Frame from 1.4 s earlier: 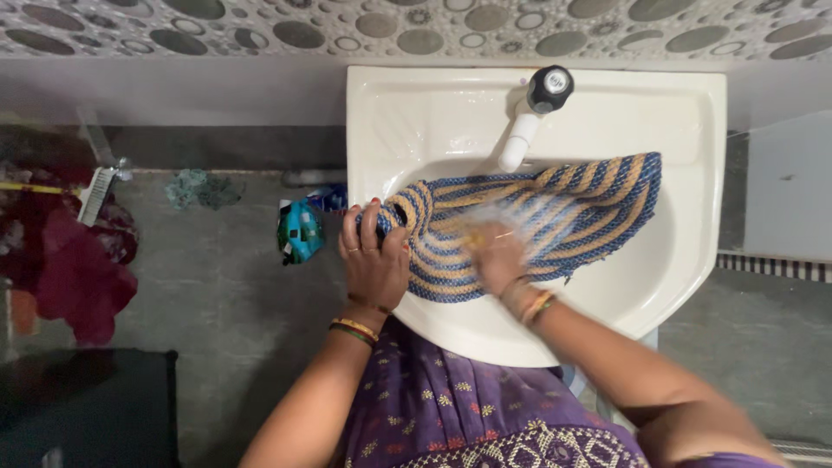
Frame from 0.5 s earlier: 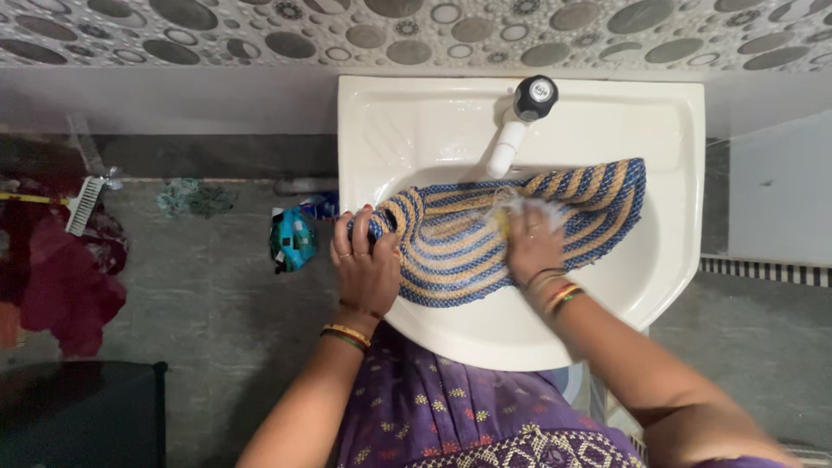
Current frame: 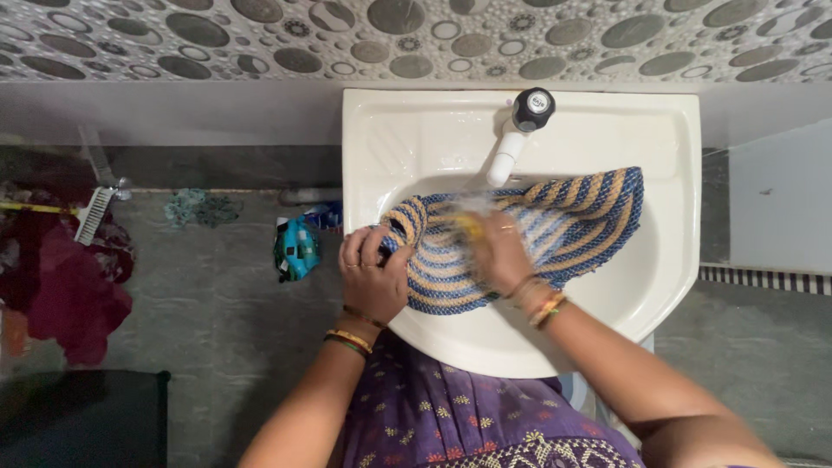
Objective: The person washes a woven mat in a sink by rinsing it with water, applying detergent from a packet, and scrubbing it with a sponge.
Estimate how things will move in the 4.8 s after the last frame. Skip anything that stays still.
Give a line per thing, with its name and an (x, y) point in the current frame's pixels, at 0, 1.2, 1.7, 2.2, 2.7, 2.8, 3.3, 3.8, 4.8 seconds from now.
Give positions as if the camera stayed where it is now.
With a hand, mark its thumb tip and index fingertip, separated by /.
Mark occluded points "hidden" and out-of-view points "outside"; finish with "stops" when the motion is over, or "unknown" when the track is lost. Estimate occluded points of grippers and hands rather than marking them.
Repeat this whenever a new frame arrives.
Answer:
blue and tan striped woven mat: (520, 234) (520, 235) (520, 241) (513, 249) (534, 254) (533, 249) (529, 251) (541, 258) (499, 256)
yellow sponge with frayed white mesh: (473, 226) (467, 227) (430, 274) (432, 277) (463, 277) (489, 283) (591, 282) (620, 291) (499, 235)
left hand: (402, 260)/(407, 249) (403, 270)/(412, 258) (401, 263)/(409, 254) (394, 267)/(401, 257) (427, 257)/(383, 217) (429, 255)/(377, 212) (426, 243)/(386, 217) (574, 271)/(559, 204) (485, 324)/(463, 250)
right hand: (473, 243)/(468, 219) (469, 243)/(466, 216) (448, 284)/(441, 263) (452, 298)/(432, 276) (470, 295)/(459, 266) (487, 288)/(480, 262) (590, 285)/(595, 258) (620, 292)/(619, 266) (496, 258)/(494, 226)

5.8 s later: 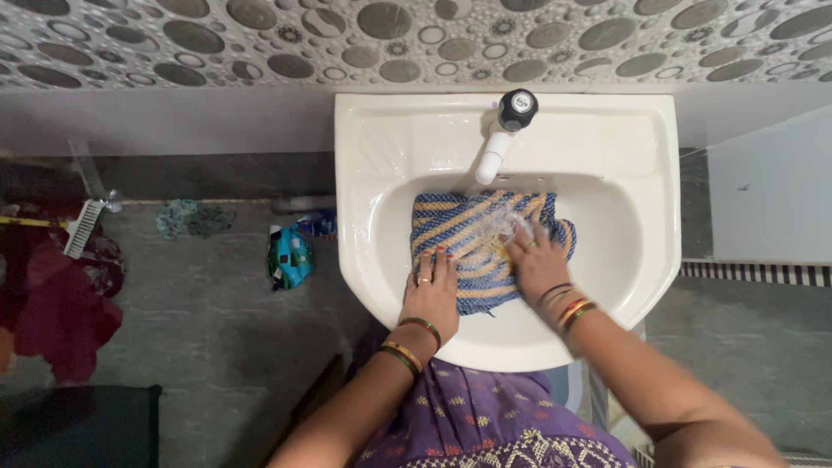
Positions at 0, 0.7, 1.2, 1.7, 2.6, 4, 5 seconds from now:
blue and tan striped woven mat: (484, 247) (499, 246) (498, 246) (490, 244) (496, 248) (554, 251) (500, 255)
yellow sponge with frayed white mesh: (510, 242) (426, 251) (436, 250) (459, 282) (471, 274) (717, 283) (447, 255)
left hand: (445, 297)/(446, 257) (450, 311)/(450, 291) (454, 299)/(457, 290) (442, 291)/(442, 249) (461, 304)/(437, 234) (533, 289)/(557, 273) (465, 322)/(467, 299)
right hand: (512, 267)/(497, 234) (444, 249)/(430, 235) (450, 253)/(436, 239) (480, 298)/(463, 269) (490, 303)/(477, 262) (708, 284)/(712, 260) (466, 266)/(453, 246)

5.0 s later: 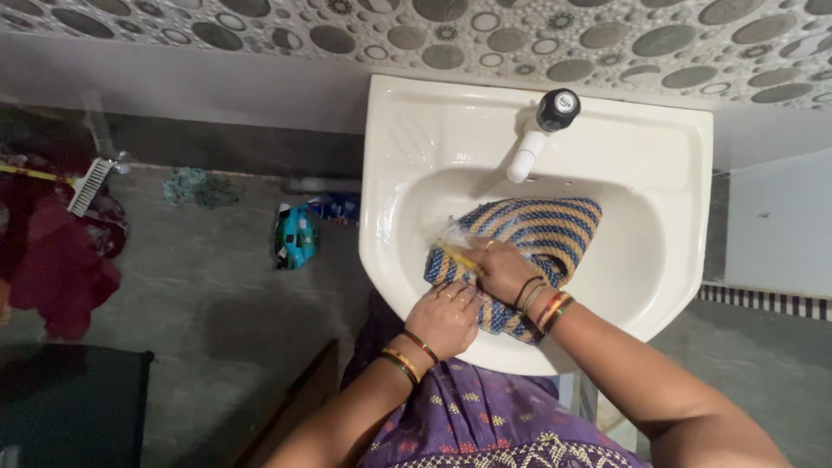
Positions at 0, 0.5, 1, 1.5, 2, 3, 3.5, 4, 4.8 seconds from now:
yellow sponge with frayed white mesh: (459, 252) (454, 281) (512, 225) (554, 270) (513, 215) (522, 219) (490, 291) (497, 291) (498, 277)
left hand: (473, 321)/(477, 299) (475, 320)/(471, 314) (479, 313)/(473, 284) (486, 319)/(475, 266) (491, 321)/(478, 268) (489, 317)/(467, 270) (484, 318)/(464, 275) (483, 316)/(464, 275) (473, 309)/(465, 272)
right hand: (477, 265)/(465, 244) (479, 287)/(457, 272) (516, 240)/(515, 222) (569, 285)/(558, 267) (513, 230)/(518, 213) (517, 234)/(525, 229) (506, 304)/(493, 278) (503, 310)/(496, 284) (509, 288)/(503, 262)

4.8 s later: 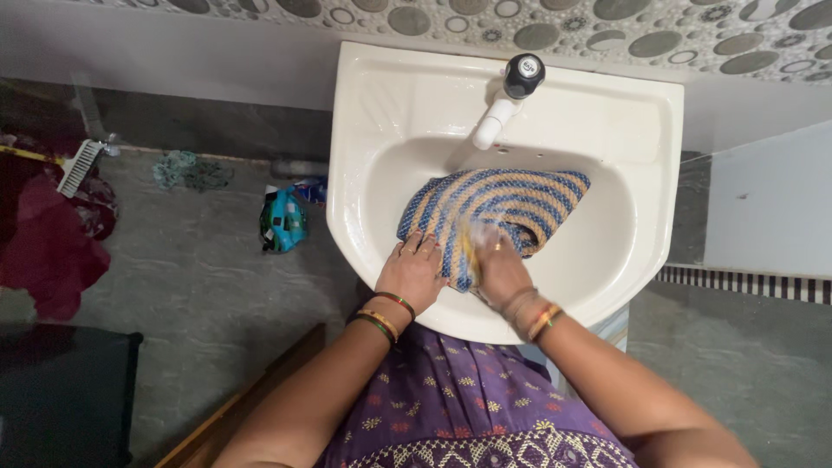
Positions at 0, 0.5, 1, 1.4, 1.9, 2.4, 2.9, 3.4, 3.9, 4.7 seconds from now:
yellow sponge with frayed white mesh: (472, 251) (445, 257) (468, 186) (443, 252) (453, 199) (553, 259) (552, 279) (545, 283) (546, 287) (503, 283)
left hand: (445, 282)/(437, 246) (441, 278)/(433, 250) (438, 276)/(433, 256) (439, 275)/(431, 254) (439, 274)/(427, 257) (439, 201)/(422, 191) (445, 247)/(442, 233) (439, 247)/(440, 242) (431, 249)/(437, 235) (449, 255)/(451, 240)
right hand: (483, 262)/(477, 237) (452, 268)/(448, 251) (479, 203)/(471, 174) (454, 266)/(447, 238) (459, 222)/(453, 200) (547, 253)/(554, 241) (549, 271)/(553, 257) (539, 274)/(544, 259) (540, 278)/(545, 263) (483, 253)/(476, 256)

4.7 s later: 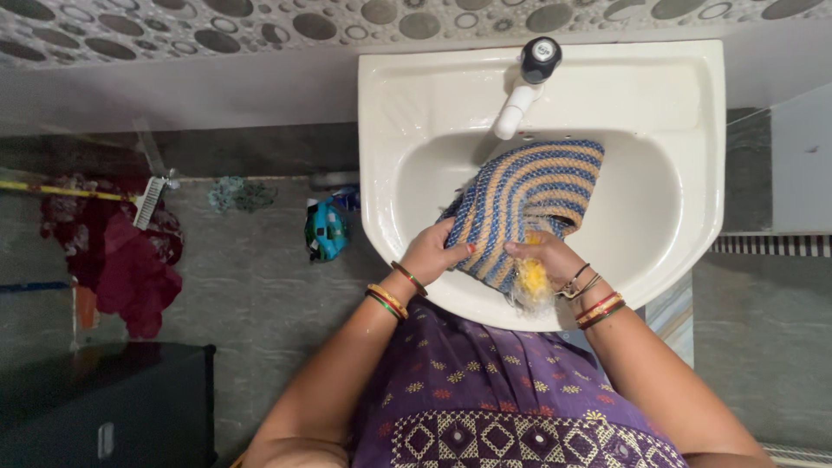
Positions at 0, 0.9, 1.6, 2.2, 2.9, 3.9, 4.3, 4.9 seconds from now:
blue and tan striped woven mat: (523, 209) (529, 214) (526, 213) (521, 217) (518, 210) (503, 217) (506, 218) (503, 210)
yellow sponge with frayed white mesh: (532, 273) (536, 274) (530, 273) (526, 272) (537, 266) (573, 252) (573, 239) (582, 239)
left hand: (472, 248)/(473, 233) (477, 249)/(479, 240) (482, 250)/(473, 246) (477, 263)/(468, 252) (477, 237)/(473, 225) (495, 213)/(495, 198) (483, 227)/(485, 211) (476, 202)/(466, 191)
right hand: (508, 244)/(503, 248) (512, 239)/(506, 238) (507, 240)/(507, 242) (503, 239)/(504, 241) (509, 245)/(507, 237) (537, 243)/(532, 216) (551, 209)/(541, 198) (556, 217)/(553, 197)

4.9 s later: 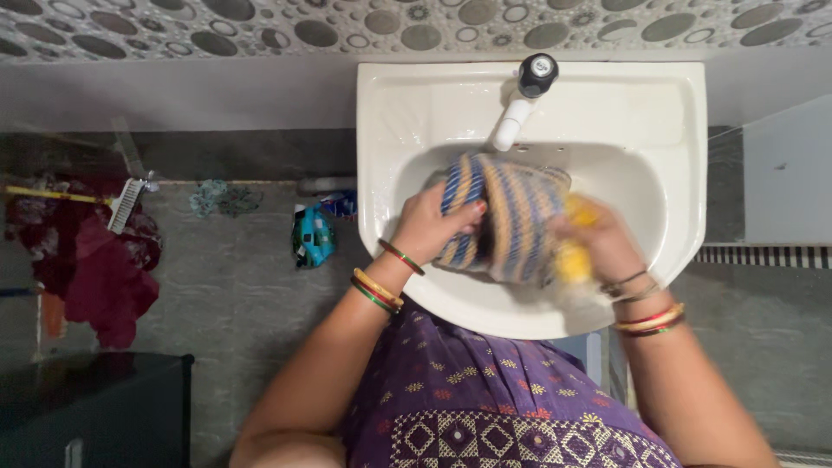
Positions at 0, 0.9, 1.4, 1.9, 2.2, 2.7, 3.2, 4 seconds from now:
blue and tan striped woven mat: (502, 217) (491, 231) (498, 224) (502, 221) (498, 230) (501, 226) (496, 228) (506, 226)
yellow sponge with frayed white mesh: (576, 247) (477, 214) (524, 181) (432, 233) (487, 182) (448, 244) (583, 217) (644, 236)
left hand: (477, 208)/(466, 198) (493, 310)/(475, 257) (486, 304)/(470, 252) (483, 300)/(462, 263) (483, 302)/(464, 259) (480, 298)/(465, 259) (476, 298)/(464, 257) (519, 255)/(515, 246)
right hand: (552, 225)/(548, 206) (494, 231)/(483, 214) (518, 200)/(529, 182) (454, 246)/(435, 235) (497, 198)/(490, 188) (474, 254)/(458, 244) (588, 214)/(590, 203) (650, 230)/(653, 215)

